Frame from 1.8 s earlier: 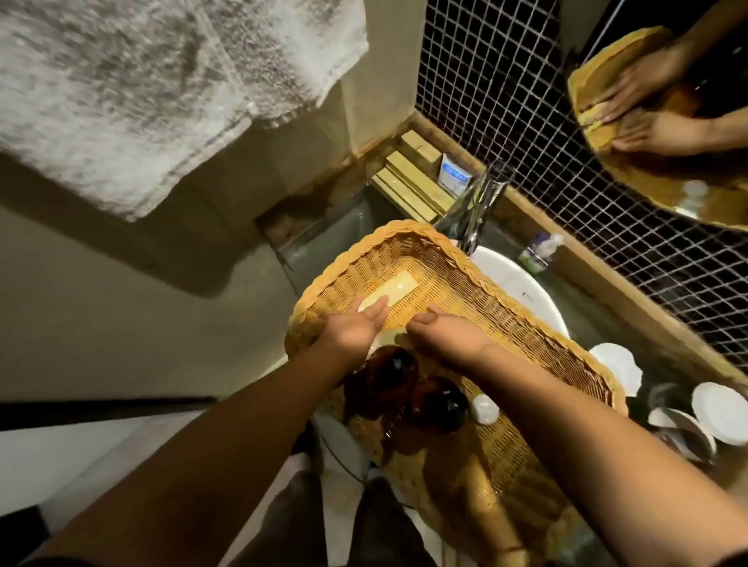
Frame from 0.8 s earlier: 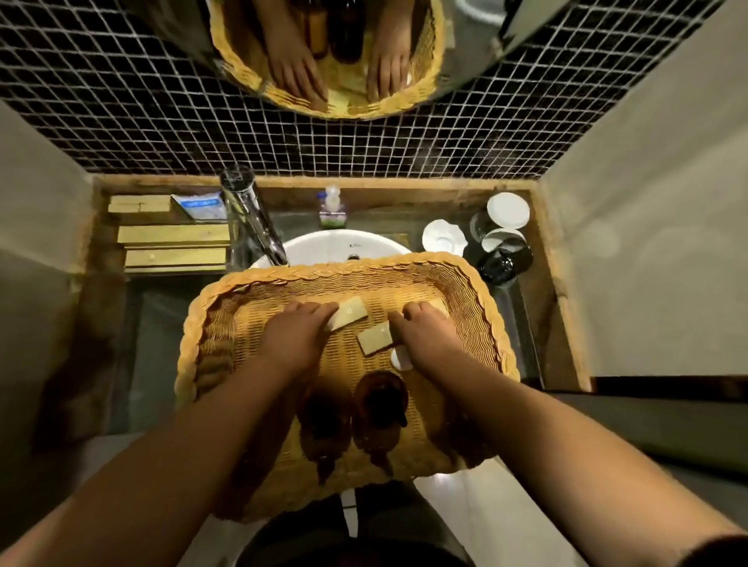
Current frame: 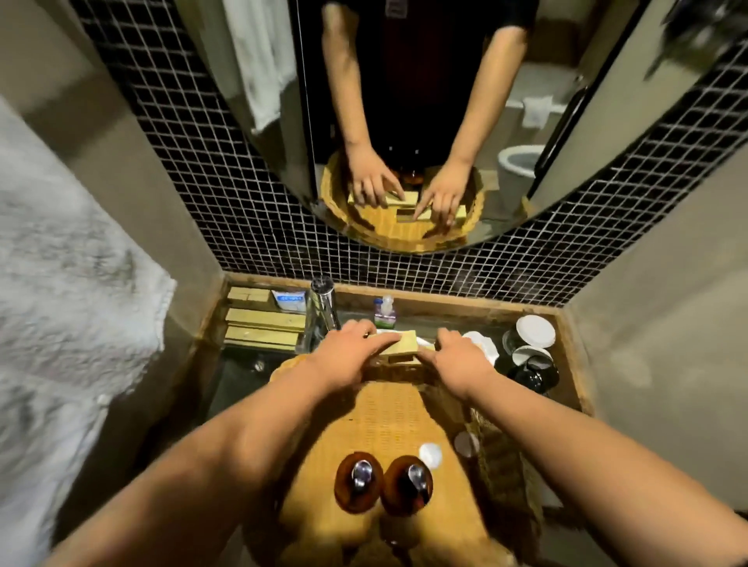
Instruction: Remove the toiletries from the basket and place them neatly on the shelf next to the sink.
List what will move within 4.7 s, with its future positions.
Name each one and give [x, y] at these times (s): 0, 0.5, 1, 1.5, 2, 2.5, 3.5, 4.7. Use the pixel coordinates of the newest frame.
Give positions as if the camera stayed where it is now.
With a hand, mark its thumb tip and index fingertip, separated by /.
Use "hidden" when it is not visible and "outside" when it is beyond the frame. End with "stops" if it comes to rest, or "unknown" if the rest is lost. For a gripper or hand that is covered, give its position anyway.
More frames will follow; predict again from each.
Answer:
long pale yellow toiletry box: [380, 343] [312, 314] [247, 317] [257, 327] [266, 332] [260, 331] [250, 325] hidden
long pale yellow toiletry box: [423, 354] [403, 320] [385, 311] [340, 282] [330, 283] [333, 286] [323, 285] [253, 334]
left hand: [363, 369]/[399, 330] [308, 336]/[334, 297] [245, 329]/[266, 297] [259, 339]/[278, 315] [258, 339]/[281, 316] [256, 338]/[273, 322] [260, 343]/[268, 314] [224, 382]/[241, 351]
right hand: [430, 364]/[413, 345] [404, 335]/[367, 303] [395, 329]/[357, 294] [352, 301]/[317, 266] [344, 296]/[310, 270] [346, 299]/[313, 273] [334, 299]/[313, 278] [265, 343]/[250, 332]

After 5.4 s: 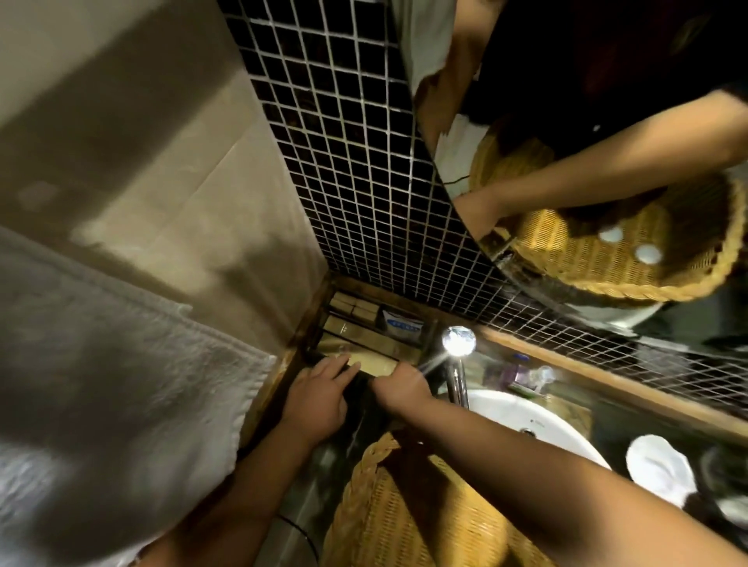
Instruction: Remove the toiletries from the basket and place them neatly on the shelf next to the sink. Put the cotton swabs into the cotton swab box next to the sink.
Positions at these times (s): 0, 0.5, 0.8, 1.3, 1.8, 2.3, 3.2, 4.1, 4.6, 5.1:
small round white packet: outside outside outside outside outside outside outside [550, 539] hidden hidden
small round white packet: outside outside outside outside outside outside hidden [607, 551] [602, 563] outside
left hand: [342, 395]/[357, 356] [341, 395]/[356, 354] [339, 398]/[356, 354] [333, 405]/[351, 352] [399, 415]/[413, 371] [596, 520]/[626, 450] outside [533, 549]/[555, 515] [531, 547]/[536, 533] outside/[605, 530]
right hand: [374, 383]/[389, 381] [371, 376]/[379, 388] [356, 392]/[370, 344] [364, 393]/[385, 354] [462, 434]/[484, 358] [708, 559]/outside outside outside/[604, 521] outside/[592, 537] outside/[661, 549]

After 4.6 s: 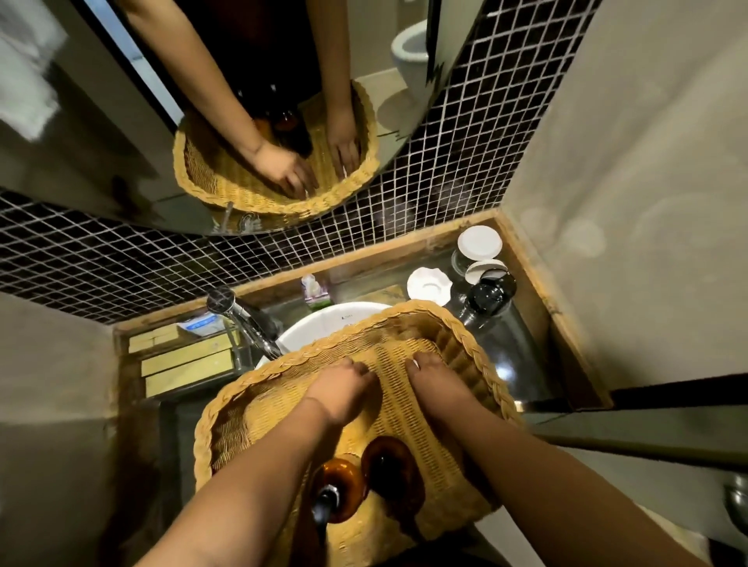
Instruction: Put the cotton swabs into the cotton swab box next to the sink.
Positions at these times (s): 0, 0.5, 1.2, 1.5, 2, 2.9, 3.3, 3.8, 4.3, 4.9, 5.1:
small round white packet: hidden hidden [381, 327] [383, 320] [433, 286] [439, 280] [440, 284] [435, 280] [428, 280] hidden hidden
small round white packet: [416, 365] [420, 347] [434, 303] [440, 304] [469, 286] [477, 272] [476, 277] [467, 276] [437, 275] [431, 282] [430, 282]
left hand: [367, 392]/[370, 381] [366, 372]/[370, 342] [388, 331]/[389, 299] [379, 332]/[378, 308] [430, 289]/[430, 274] [436, 289]/[444, 287] [430, 291]/[443, 286] [421, 296]/[442, 284] [391, 297]/[410, 269] [388, 295]/[404, 277] [389, 296]/[406, 278]
right hand: [415, 386]/[406, 355] [404, 358]/[409, 327] [449, 339]/[428, 309] [448, 332]/[427, 301] [469, 314]/[454, 278] [483, 303]/[464, 266] [487, 304]/[465, 270] [477, 306]/[456, 269] [437, 288]/[428, 271] [442, 294]/[421, 277] [443, 296]/[420, 276]

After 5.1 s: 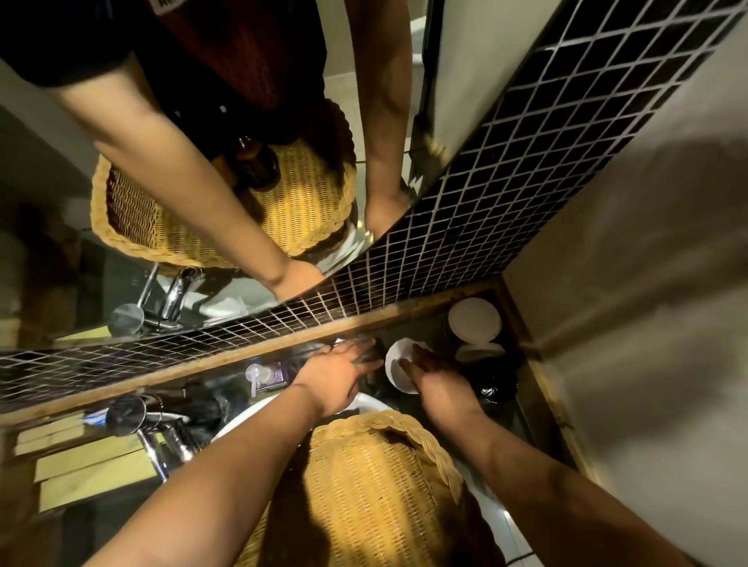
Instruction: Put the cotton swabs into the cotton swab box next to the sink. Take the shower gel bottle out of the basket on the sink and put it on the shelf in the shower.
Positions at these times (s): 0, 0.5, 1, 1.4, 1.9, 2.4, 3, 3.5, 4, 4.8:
left hand: [359, 382]/[381, 357] [355, 386]/[382, 359] [360, 379]/[376, 356] [362, 369]/[366, 347] [346, 414]/[346, 356] outside/[429, 419] unknown
right hand: [425, 383]/[399, 354] [425, 405]/[410, 354] [416, 400]/[412, 354] [427, 405]/[422, 346] [432, 427]/[416, 351] outside/[526, 442] unknown

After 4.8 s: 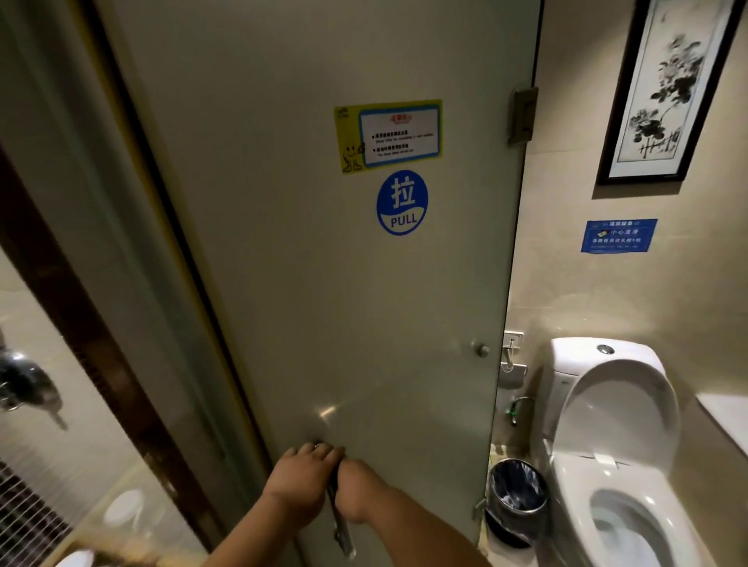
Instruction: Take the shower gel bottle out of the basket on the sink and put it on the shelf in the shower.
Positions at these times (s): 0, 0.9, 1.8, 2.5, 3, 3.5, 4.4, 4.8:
frosted glass shower door: [356, 298] [409, 326] [568, 426] [564, 427] [592, 425] [612, 412] [597, 334] [597, 334]
left hand: [322, 477]/[342, 442] outside/[432, 527] outside outside outside outside [599, 526]/[624, 475] [330, 555]/[330, 489]
right hand: [335, 483]/[332, 468] outside outside outside outside outside [654, 533]/[655, 472] [344, 516]/[347, 444]

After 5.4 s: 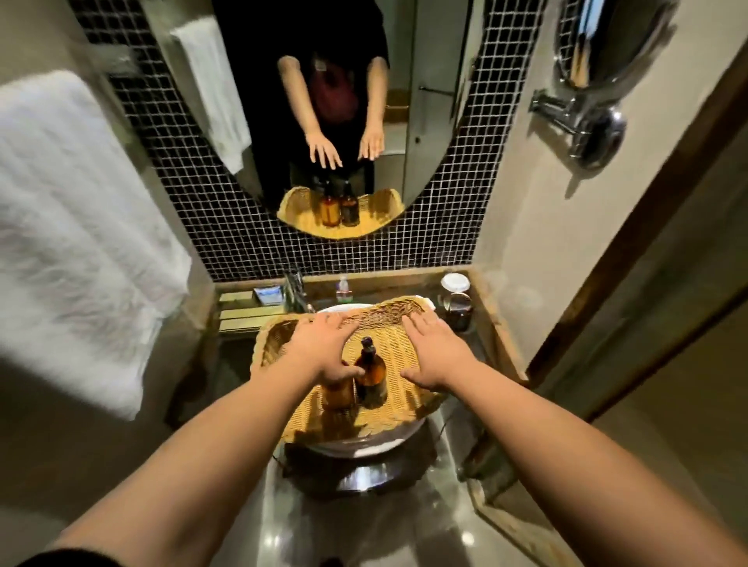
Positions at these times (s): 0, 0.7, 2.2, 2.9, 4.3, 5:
amber pump bottle: [339, 387] [335, 374] outside outside outside [695, 125]
dark brown pump bottle: [370, 379] [362, 365] outside outside outside [729, 127]
left hand: [367, 369]/[358, 315] [352, 390]/[332, 361] outside outside outside/[732, 148] [685, 124]/[655, 110]
right hand: [397, 369]/[406, 311] [353, 382]/[368, 347] outside outside outside [690, 128]/[694, 106]

